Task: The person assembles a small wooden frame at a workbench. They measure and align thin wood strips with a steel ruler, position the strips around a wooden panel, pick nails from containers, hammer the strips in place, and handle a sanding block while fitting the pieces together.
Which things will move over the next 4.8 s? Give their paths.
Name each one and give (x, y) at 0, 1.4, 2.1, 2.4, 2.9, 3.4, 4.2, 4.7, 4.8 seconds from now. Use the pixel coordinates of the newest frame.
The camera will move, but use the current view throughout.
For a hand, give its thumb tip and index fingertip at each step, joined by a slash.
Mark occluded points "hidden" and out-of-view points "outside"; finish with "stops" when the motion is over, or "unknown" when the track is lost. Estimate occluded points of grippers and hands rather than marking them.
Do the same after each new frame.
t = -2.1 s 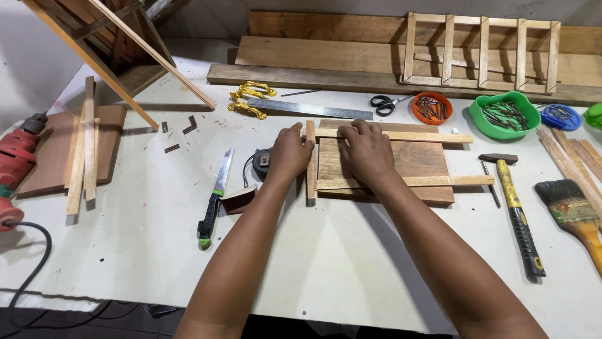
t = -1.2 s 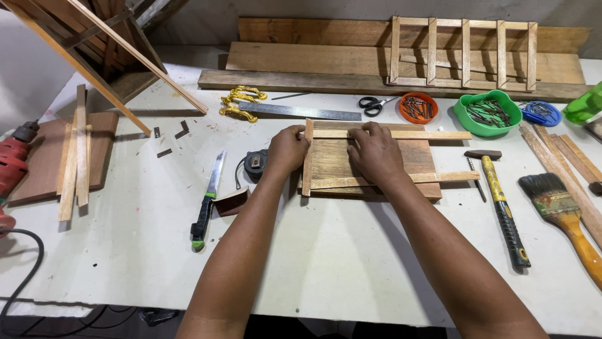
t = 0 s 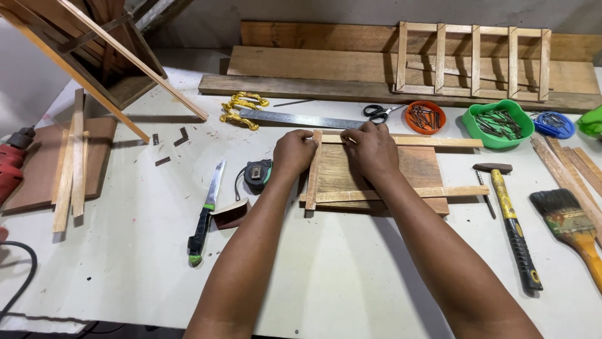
short wood strip: (313, 170) (312, 166) (313, 166) (312, 165) (313, 167) (307, 184) stops
long wood strip: (399, 140) (396, 137) (393, 137) (392, 137) (392, 138) (392, 151) stops
tape measure: (258, 174) (258, 174) (258, 174) (258, 174) (258, 174) (258, 174) (277, 156) (287, 167) (286, 178)
left hand: (316, 143)/(312, 135) (313, 142)/(309, 131) (314, 143)/(307, 131) (313, 143)/(307, 132) (313, 142)/(308, 133) (300, 147)/(294, 133) (290, 168)/(278, 146) (297, 165)/(290, 158) (298, 170)/(291, 157)
right hand: (344, 142)/(345, 136) (332, 138)/(333, 127) (322, 134)/(322, 127) (320, 134)/(322, 128) (322, 135)/(322, 128) (302, 148)/(300, 134) (291, 140)/(287, 141) (304, 129)/(304, 136) (311, 122)/(311, 127)

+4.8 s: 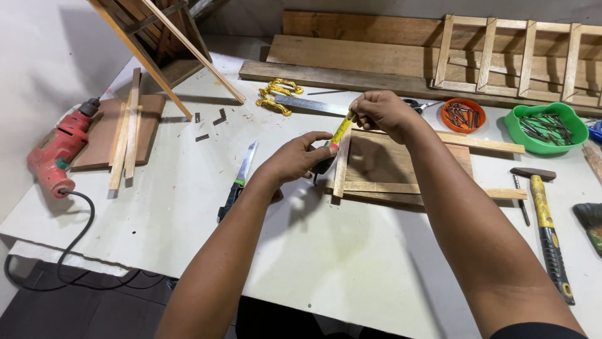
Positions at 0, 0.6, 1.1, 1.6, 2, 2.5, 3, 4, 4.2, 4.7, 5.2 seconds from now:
tape measure: (325, 158) (336, 206) (342, 222) (343, 223) (349, 184) (304, 156) (296, 152) (280, 145) (280, 145) hidden hidden
left hand: (337, 150)/(331, 139) (346, 193)/(340, 194) (352, 211)/(345, 207) (354, 213)/(347, 210) (357, 173)/(349, 173) (314, 165)/(294, 139) (306, 163)/(295, 135) (547, 185)/(541, 170) (566, 167)/(560, 156) (549, 96)/(548, 98) (536, 94)/(533, 97)
right hand: (354, 106)/(353, 110) (354, 109)/(353, 114) (356, 113)/(355, 117) (359, 112)/(357, 117) (350, 118)/(347, 122) (310, 142)/(305, 140) (319, 144)/(315, 136) (539, 184)/(542, 181) (562, 167)/(568, 165) (582, 109)/(584, 108) (570, 107)/(565, 103)

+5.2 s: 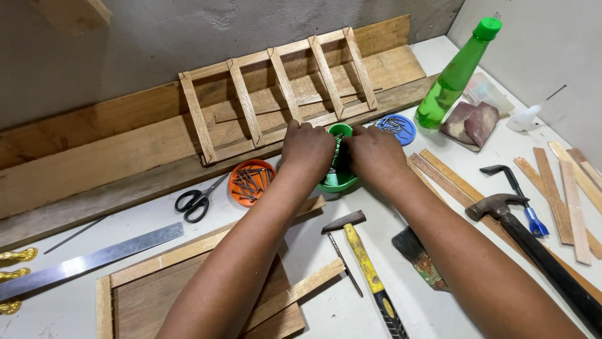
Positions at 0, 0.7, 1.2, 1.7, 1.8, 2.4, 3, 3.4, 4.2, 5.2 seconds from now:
small nail: hidden hidden hidden hidden hidden hidden hidden hidden (404, 117) (346, 236)
left hand: (322, 149)/(322, 151) (371, 121)/(373, 123) (387, 118)/(387, 117) (383, 116)/(387, 112) (386, 116)/(392, 114) (382, 116)/(384, 114) (391, 120)/(392, 120) (388, 117)/(390, 116) (401, 117)/(396, 117) (343, 248)/(334, 239)
right hand: (353, 154)/(348, 150) (405, 131)/(395, 121) (417, 124)/(404, 114) (409, 125)/(411, 120) (408, 124)/(410, 120) (411, 122)/(413, 122) (421, 124)/(421, 122) (420, 126)/(420, 123) (416, 117)/(405, 118) (354, 235)/(349, 230)

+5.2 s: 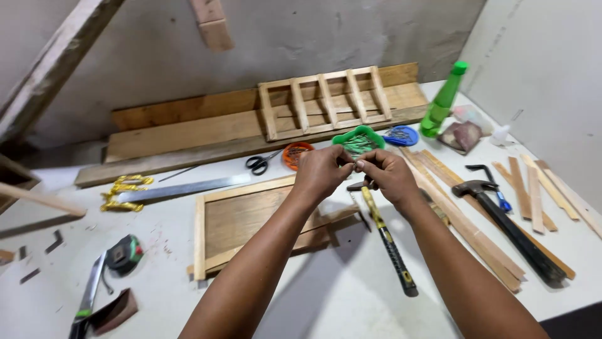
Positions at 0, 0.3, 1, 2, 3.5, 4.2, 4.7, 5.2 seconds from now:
yellow-handled hammer: (385, 234) (385, 234) (385, 234) (385, 234) (385, 234) (385, 234) (370, 219) (378, 208)
small nail: (356, 163) (293, 179) (203, 187) (209, 189) (212, 187) (270, 175) hidden hidden
left hand: (353, 167)/(348, 163) (293, 184)/(285, 181) (204, 192)/(201, 183) (207, 189)/(210, 187) (211, 189)/(213, 185) (265, 178)/(265, 169) (358, 208)/(359, 205) (376, 207)/(379, 196)
right hand: (361, 163)/(358, 163) (298, 180)/(297, 178) (210, 186)/(216, 182) (208, 186)/(214, 183) (211, 190)/(210, 183) (272, 187)/(277, 179) (362, 215)/(366, 203) (374, 217)/(383, 208)

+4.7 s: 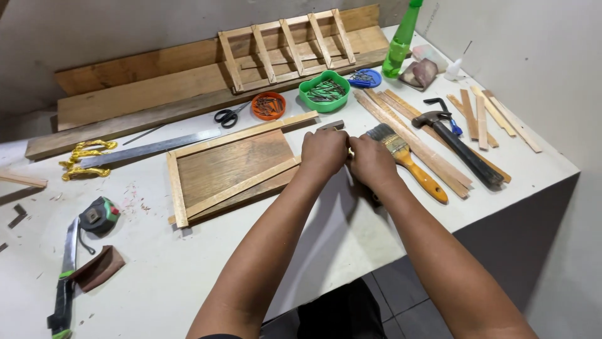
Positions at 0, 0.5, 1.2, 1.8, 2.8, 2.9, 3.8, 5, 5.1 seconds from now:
yellow-handled hammer: (354, 162) (361, 151) (239, 144) (184, 170) (184, 165) (183, 163) (188, 167) (184, 165) (183, 163)
left hand: (342, 150)/(343, 148) (359, 147)/(361, 137) (215, 139)/(212, 135) (173, 162)/(167, 152) (181, 161)/(178, 155) stops
right hand: (346, 157)/(349, 146) (358, 159)/(365, 149) (241, 148)/(244, 136) (194, 174)/(191, 157) (196, 169)/(189, 152) (194, 167)/(188, 148) (200, 172)/(197, 155) (195, 169)/(191, 150) (194, 170)/(190, 148)

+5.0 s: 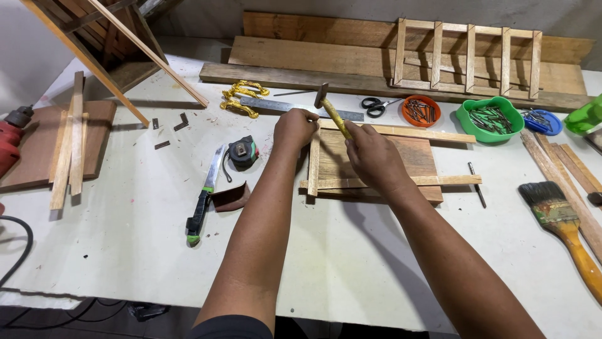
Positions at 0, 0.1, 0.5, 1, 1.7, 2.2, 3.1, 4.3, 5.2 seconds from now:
short wood strip: (314, 159) (314, 159) (314, 159) (314, 159) (314, 159) (314, 159) (322, 147) (321, 148) (329, 151)
long wood strip: (390, 182) (390, 182) (390, 182) (390, 182) (390, 182) (390, 182) (410, 182) (409, 188) (417, 192)
tape measure: (243, 153) (243, 153) (243, 153) (243, 153) (243, 153) (243, 153) (243, 153) (243, 153) (260, 150)
yellow-handled hammer: (346, 134) (347, 132) (354, 142) (438, 152) (508, 195) (517, 202) stops
left hand: (318, 126)/(316, 119) (317, 126)/(316, 119) (319, 126)/(317, 115) (419, 113)/(414, 97) (479, 149)/(486, 147) (480, 157)/(480, 148) (323, 186)/(323, 171) (323, 186)/(318, 168) (258, 168)/(261, 136)
right hand: (348, 141)/(348, 121) (347, 141)/(348, 120) (354, 151)/(355, 133) (434, 162)/(441, 141) (506, 203)/(511, 185) (484, 190)/(493, 169) (352, 177)/(354, 172) (350, 179)/(354, 168) (264, 156)/(264, 147)

